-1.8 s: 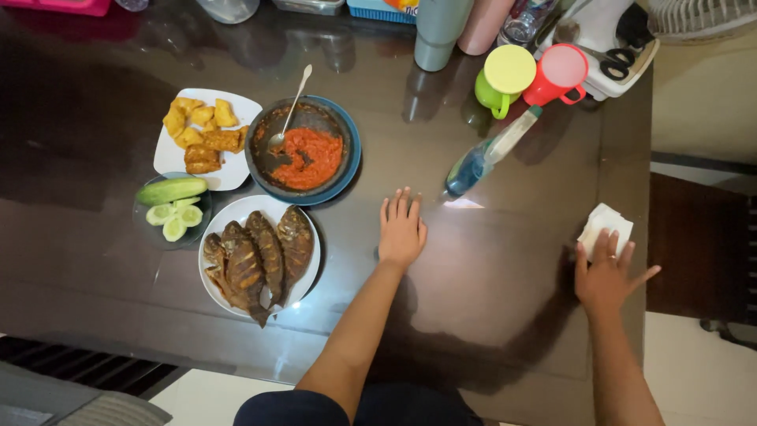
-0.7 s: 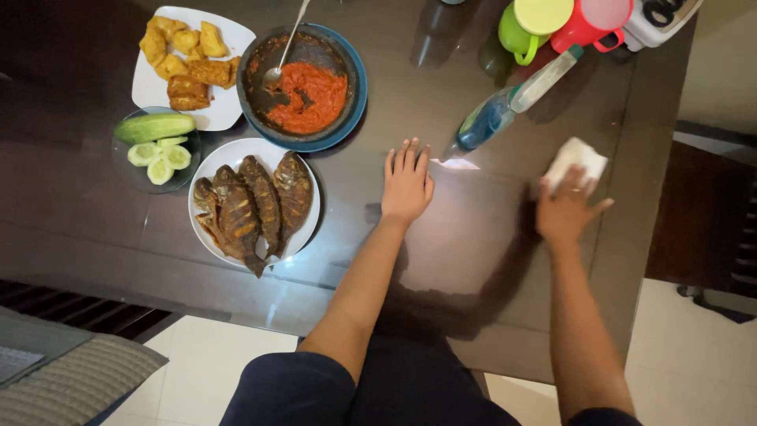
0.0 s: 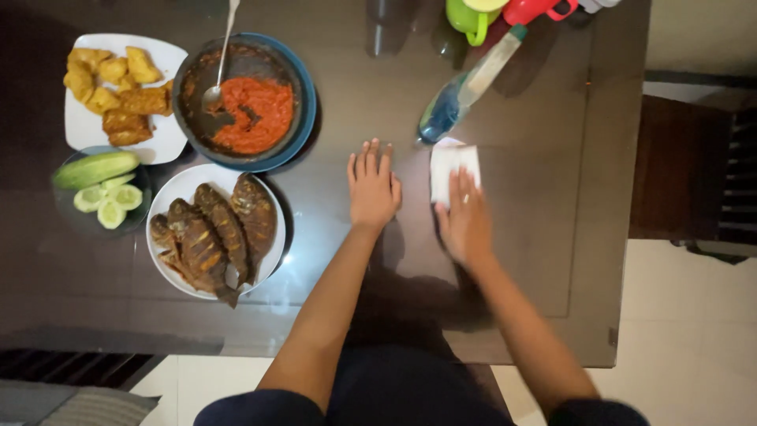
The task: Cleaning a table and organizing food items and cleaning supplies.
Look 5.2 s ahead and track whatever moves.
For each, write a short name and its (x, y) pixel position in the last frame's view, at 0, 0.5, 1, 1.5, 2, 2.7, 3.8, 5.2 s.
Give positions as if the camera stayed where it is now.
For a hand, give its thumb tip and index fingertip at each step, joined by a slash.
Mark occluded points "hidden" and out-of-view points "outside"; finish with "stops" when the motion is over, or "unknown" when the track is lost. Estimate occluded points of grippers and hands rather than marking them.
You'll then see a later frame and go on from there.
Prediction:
folded white tissue: (455, 174) (521, 57) (608, 72) (550, 177) (451, 192) (518, 126) (594, 105) (442, 260)
right hand: (440, 205)/(455, 171) (507, 81)/(519, 58) (583, 88)/(605, 67) (518, 195)/(552, 175) (431, 223)/(446, 190) (482, 151)/(512, 123) (541, 114)/(588, 96) (417, 287)/(443, 251)

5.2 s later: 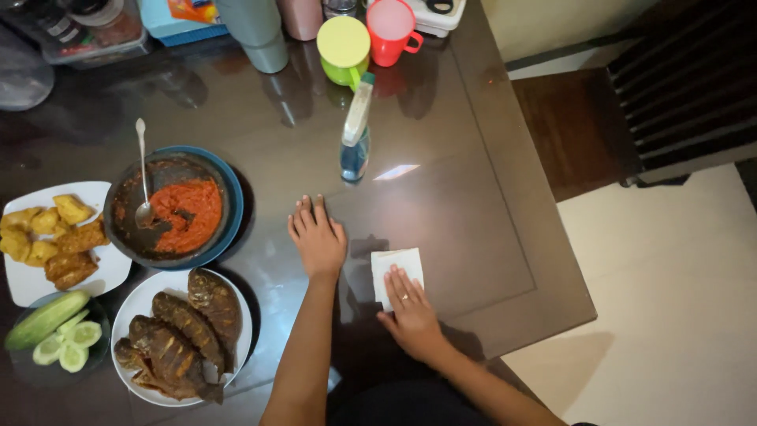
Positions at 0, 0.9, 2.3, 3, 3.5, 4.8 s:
folded white tissue: (397, 278) (408, 277) (536, 254) (514, 296) (520, 265) (405, 153)
right hand: (385, 311)/(395, 270) (393, 310)/(406, 269) (499, 274)/(523, 247) (478, 317)/(503, 297) (500, 284)/(510, 262) (396, 175)/(396, 150)

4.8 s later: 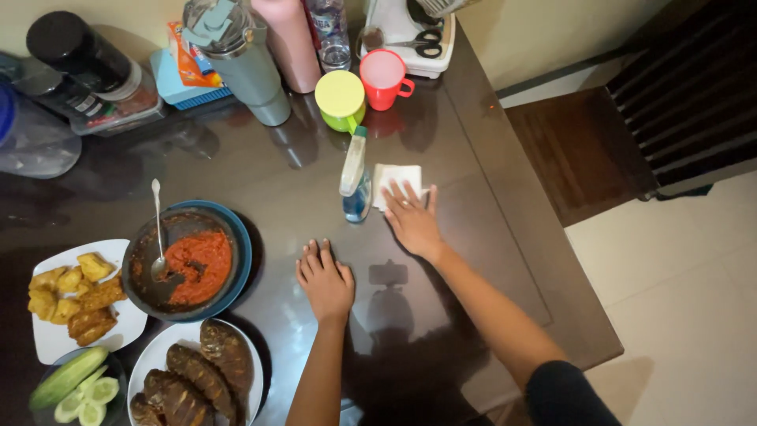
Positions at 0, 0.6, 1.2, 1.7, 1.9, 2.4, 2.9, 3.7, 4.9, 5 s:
folded white tissue: (397, 187) (383, 132) (515, 144) (367, 353) (489, 287) (404, 361) (563, 370) (463, 231) (468, 190) (469, 182)
spray bottle of blue cleaner: (355, 181) (355, 181) (355, 181) (355, 181) (355, 181) (355, 181) (355, 181) (355, 181) (252, 176) (255, 171)
left hand: (338, 263)/(323, 241) (340, 261)/(325, 238) (341, 261)/(323, 238) (338, 262)/(324, 240) (335, 267)/(322, 244) (330, 264)/(316, 240) (325, 267)/(311, 243) (301, 213)/(304, 202) (273, 192)/(256, 164) (274, 184)/(249, 157)
right hand: (391, 211)/(388, 185) (374, 153)/(373, 130) (490, 162)/(502, 140) (373, 381)/(365, 354) (470, 315)/(483, 291) (389, 410)/(403, 370) (526, 385)/(540, 357) (437, 261)/(447, 230) (447, 215)/(456, 188) (439, 203)/(456, 176)

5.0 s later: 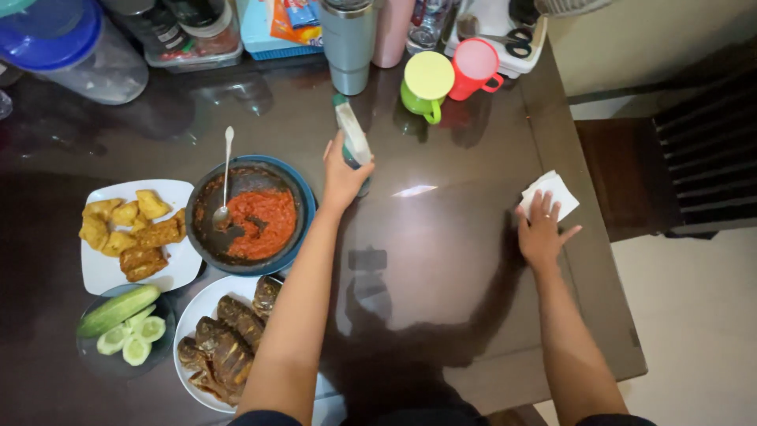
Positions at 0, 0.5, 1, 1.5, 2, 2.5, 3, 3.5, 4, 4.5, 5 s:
folded white tissue: (549, 198) (347, 247) (468, 180) (344, 245) (345, 208) (359, 325) (316, 168) (323, 308) (308, 296) (358, 239) (403, 188)
spray bottle of blue cleaner: (355, 147) (355, 123) (348, 129) (350, 98) (345, 98) (342, 101) (342, 101) (339, 96) (340, 97) (339, 98) (334, 106)
left hand: (371, 163)/(355, 132) (375, 138)/(351, 104) (365, 145)/(338, 111) (366, 118)/(339, 84) (362, 116)/(338, 84) (359, 116)/(334, 85) (360, 120)/(332, 85) (358, 117)/(329, 80) (359, 119)/(334, 78) (357, 120)/(331, 81) (356, 124)/(343, 93)
right hand: (514, 212)/(534, 190) (342, 288)/(336, 259) (449, 203)/(454, 179) (346, 285)/(334, 253) (338, 254)/(334, 217) (373, 356)/(352, 332) (325, 211)/(318, 182) (340, 340)/(310, 319) (326, 307)/(300, 296) (288, 290)/(274, 262) (406, 213)/(402, 191)

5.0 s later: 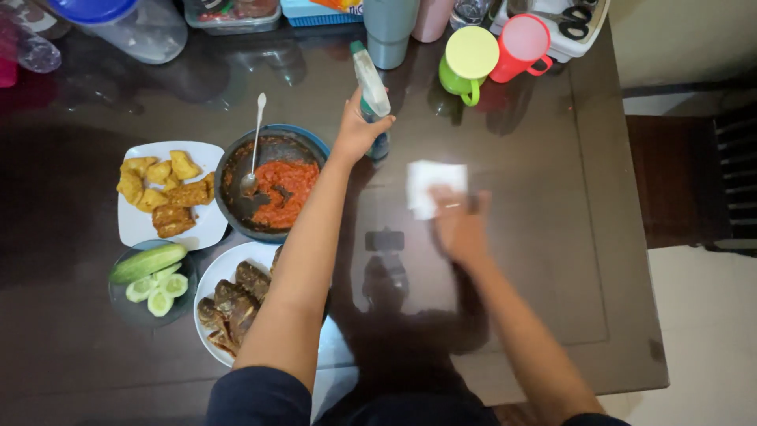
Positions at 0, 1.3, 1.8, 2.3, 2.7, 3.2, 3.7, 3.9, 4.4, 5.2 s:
folded white tissue: (436, 189) (352, 305) (475, 145) (583, 232) (469, 234) (364, 220) (467, 144) (536, 172) (435, 329) (375, 328)
spray bottle of blue cleaner: (373, 101) (375, 90) (373, 92) (401, 168) (448, 321) (451, 317) (442, 324) (420, 319) (395, 316) (328, 401)
left hand: (394, 120)/(383, 88) (396, 110)/(376, 73) (395, 110)/(375, 78) (416, 186)/(395, 150) (456, 334)/(450, 311) (454, 335)/(452, 311) (448, 342)/(442, 317) (432, 330)/(421, 306) (411, 324)/(398, 288) (349, 401)/(333, 362)
right hand: (438, 215)/(435, 192) (362, 329)/(342, 307) (468, 170)/(470, 147) (555, 250)/(575, 226) (469, 256)/(460, 231) (371, 246)/(359, 222) (461, 166)/(455, 142) (522, 191)/(525, 168) (440, 363)/(434, 334) (381, 364)/(371, 325)

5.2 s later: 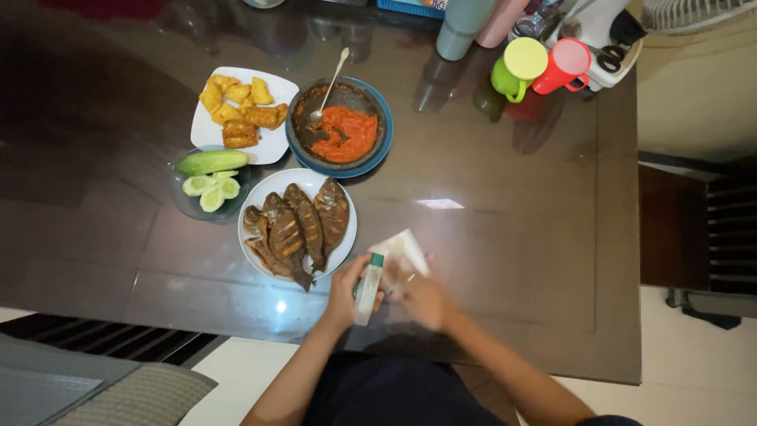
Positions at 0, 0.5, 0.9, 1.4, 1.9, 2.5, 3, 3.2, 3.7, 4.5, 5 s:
folded white tissue: (400, 257) (537, 221) (407, 247) (527, 279) (375, 315) (584, 319) (375, 258) (452, 246) (466, 256) (586, 239) (438, 166)
spray bottle of blue cleaner: (365, 289) (342, 289) (340, 289) (337, 287) (338, 286) (337, 284) (343, 280) (344, 280) (349, 278) (374, 255) (405, 229)
left hand: (383, 292)/(375, 257) (357, 291)/(355, 260) (358, 291)/(355, 261) (350, 296)/(351, 274) (353, 294)/(351, 273) (354, 289)/(350, 273) (361, 287)/(354, 266) (359, 287)/(355, 272) (365, 280)/(360, 268) (390, 256)/(385, 248) (423, 228)/(415, 218)
right hand: (399, 288)/(396, 254) (508, 233)/(526, 214) (394, 278)/(403, 248) (505, 295)/(517, 274) (361, 351)/(369, 313) (556, 312)/(579, 306) (372, 287)/(370, 270) (445, 274)/(446, 250) (448, 283)/(457, 258) (555, 241)/(574, 226) (433, 191)/(434, 168)

